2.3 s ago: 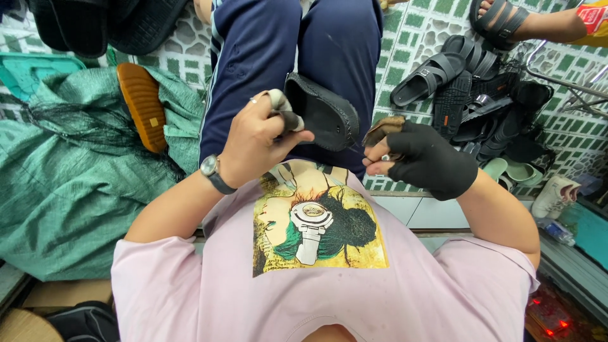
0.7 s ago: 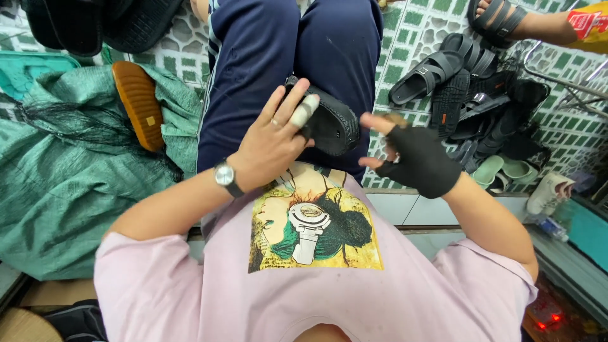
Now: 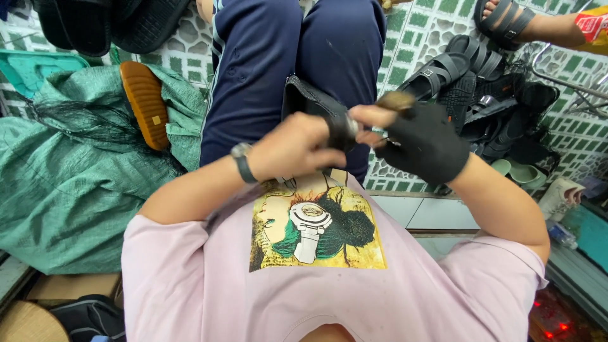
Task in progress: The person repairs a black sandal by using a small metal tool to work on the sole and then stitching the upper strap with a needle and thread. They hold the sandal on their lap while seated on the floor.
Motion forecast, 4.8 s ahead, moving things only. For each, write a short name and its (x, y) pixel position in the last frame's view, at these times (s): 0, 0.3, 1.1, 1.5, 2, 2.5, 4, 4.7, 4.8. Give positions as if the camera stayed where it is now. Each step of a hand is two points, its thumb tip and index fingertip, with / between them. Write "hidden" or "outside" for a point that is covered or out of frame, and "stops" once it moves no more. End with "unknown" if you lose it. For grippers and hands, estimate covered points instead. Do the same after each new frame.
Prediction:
black buckled sandal: (318, 106) (320, 114) (319, 108) (315, 116) (293, 113) (311, 121) (309, 126) stops
wooden-handled stitching awl: (391, 103) (392, 126) (398, 125) (382, 131) (354, 151) (355, 156) (352, 163) (343, 162) (338, 160)
left hand: (340, 156)/(344, 129) (155, 55)/(130, 56) (348, 149)/(341, 121) (355, 155)/(340, 130) (321, 163)/(310, 162) (317, 156)/(322, 148) (320, 168)/(321, 145) (310, 177)/(317, 143) (314, 182)/(317, 146)
right hand: (380, 137)/(360, 118) (400, 139)/(357, 129) (404, 147)/(361, 132) (372, 155)/(355, 128) (338, 170)/(339, 148) (339, 170)/(338, 148) (339, 174)/(331, 155) (327, 179)/(321, 174) (317, 172)/(312, 166)

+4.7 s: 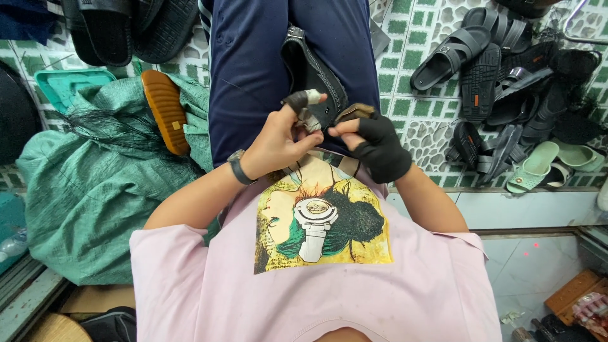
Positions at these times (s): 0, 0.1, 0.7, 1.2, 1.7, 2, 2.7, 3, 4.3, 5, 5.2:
wooden-handled stitching awl: (354, 112) (349, 111) (397, 108) (364, 102) (372, 109) (374, 109) (365, 109) (374, 111) hidden (361, 98) (383, 92)
left hand: (321, 134)/(323, 92) (325, 137)/(324, 93) (293, 106)/(293, 78) (296, 55)/(301, 69) (190, 56)/(158, 37) (334, 119)/(319, 109) (319, 116)/(324, 105) (340, 123)/(336, 99) (256, 83)/(236, 59) (316, 89)/(313, 91) (330, 122)/(295, 118)
right hand: (340, 134)/(333, 130) (328, 129)/(322, 121) (366, 137)/(387, 103) (358, 101)/(333, 96) (363, 129)/(347, 106) (370, 117)/(345, 97) (352, 129)/(343, 103) (361, 132)/(342, 104) (417, 113)/(423, 82) (348, 114)/(332, 99) (359, 137)/(353, 113)

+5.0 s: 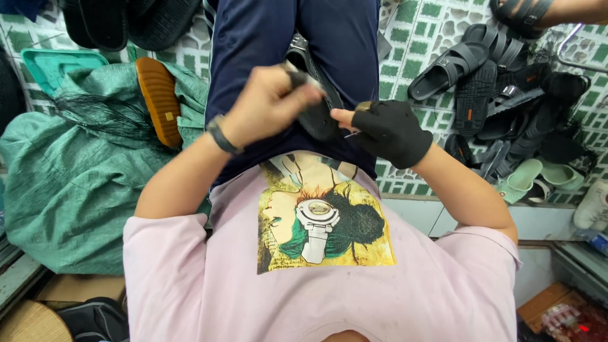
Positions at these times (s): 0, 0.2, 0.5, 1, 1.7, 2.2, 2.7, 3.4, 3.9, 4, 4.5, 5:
black buckled sandal: (318, 90) (314, 82) (314, 87) (313, 76) (314, 82) (315, 80) (309, 90) (301, 79) (305, 90) (305, 90) (306, 81) (309, 84)
wooden-handled stitching awl: (364, 110) (387, 108) (374, 114) (362, 112) (369, 118) (367, 108) (399, 134) (353, 115) (366, 106) (365, 108) (363, 103) (350, 111)
left hand: (321, 99)/(317, 101) (332, 133)/(297, 127) (270, 101)/(270, 72) (340, 130)/(321, 112) (329, 132)/(325, 110) (331, 137)/(325, 110) (283, 107)/(270, 111) (307, 116)/(323, 119) (254, 87)/(252, 83) (159, 48)/(161, 52) (329, 133)/(318, 108) (334, 131)/(319, 115)
right hand: (349, 124)/(335, 109) (359, 150)/(355, 126) (371, 130)/(346, 112) (359, 132)/(335, 107) (355, 138)/(348, 107) (344, 138)/(344, 124) (387, 148)/(383, 154) (332, 132)/(319, 109) (349, 145)/(336, 109) (353, 136)/(336, 110) (365, 124)/(334, 104) (345, 131)/(329, 111)

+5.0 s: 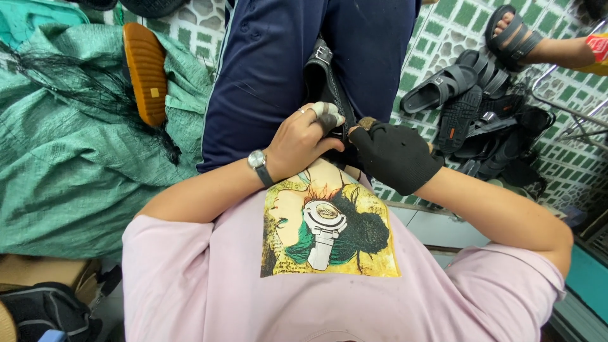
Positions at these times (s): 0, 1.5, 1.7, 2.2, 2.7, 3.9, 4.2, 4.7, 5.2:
wooden-handled stitching awl: (365, 123) (360, 116) (475, 116) (381, 127) (376, 128) (381, 118) (377, 122) (370, 122) (381, 126)
left hand: (347, 141)/(334, 123) (336, 144)/(333, 117) (298, 111)/(280, 107) (330, 143)/(317, 145) (324, 151)/(298, 146) (274, 114)/(253, 96) (342, 145)/(333, 116) (331, 158)/(332, 154) (331, 147)/(328, 119)
right hand: (356, 142)/(345, 121) (337, 149)/(336, 139) (497, 146)/(493, 144) (357, 146)/(351, 121) (363, 147)/(348, 123) (376, 135)/(357, 120) (374, 137)/(351, 120) (352, 146)/(344, 122) (368, 148)/(350, 128)

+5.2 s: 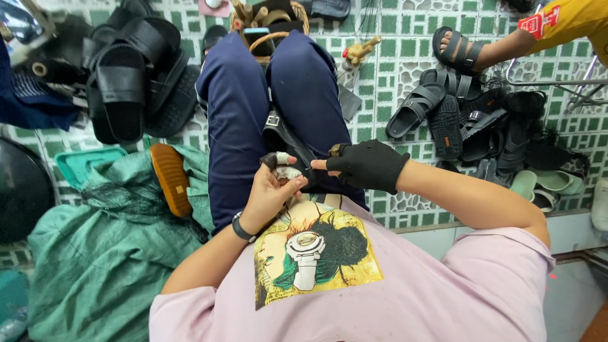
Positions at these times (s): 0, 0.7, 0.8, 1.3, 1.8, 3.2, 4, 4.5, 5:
black buckled sandal: (290, 147) (284, 145) (284, 139) (285, 158) (284, 143) (267, 151) (271, 155) (268, 157) (261, 166)
wooden-handled stitching awl: (336, 150) (330, 142) (338, 148) hidden hidden (292, 179) (311, 181) (305, 179) (305, 188)
left hand: (304, 180)/(296, 159) (317, 181)/(300, 148) (315, 181)/(304, 150) (225, 143)/(226, 148) (325, 183)/(307, 153) (259, 199)/(242, 163) (273, 207)/(263, 169) (281, 211)/(268, 173) (268, 210)/(256, 191)
right hand: (334, 171)/(311, 160) (325, 169)/(319, 145) (344, 163)/(328, 153) (368, 162)/(355, 149) (327, 160)/(315, 147) (289, 198)/(265, 180) (311, 201)/(281, 183) (313, 198)/(277, 183) (301, 196)/(291, 170)

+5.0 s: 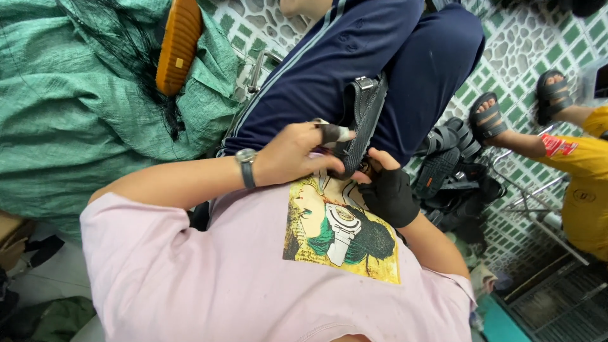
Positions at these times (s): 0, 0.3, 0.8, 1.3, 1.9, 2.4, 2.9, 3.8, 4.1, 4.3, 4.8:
black buckled sandal: (363, 122) (372, 124) (365, 123) (372, 122) (373, 120) (368, 117) (356, 105) (372, 102) stops
wooden-handled stitching awl: (369, 165) (380, 165) (372, 166) (379, 171) (371, 169) (383, 182) (378, 183) (370, 184) (366, 188) (421, 170) (399, 168)
left hand: (344, 169)/(338, 142) (336, 179)/(335, 173) (324, 161)/(330, 141) (355, 173)/(355, 157) (365, 182)/(386, 134) (354, 182)/(366, 157) (334, 168)/(330, 159) (351, 174)/(352, 147) (353, 175)/(367, 147) (361, 175)/(375, 123) (360, 174)/(370, 124)
right hand: (356, 169)/(370, 141) (364, 165)/(368, 146) (353, 177)/(358, 155) (359, 182)/(357, 154) (359, 175)/(371, 147) (380, 194)/(366, 183) (433, 204)/(415, 210) (366, 180)/(365, 174) (367, 194)/(366, 185) (398, 180)/(398, 163) (386, 178)/(379, 151)

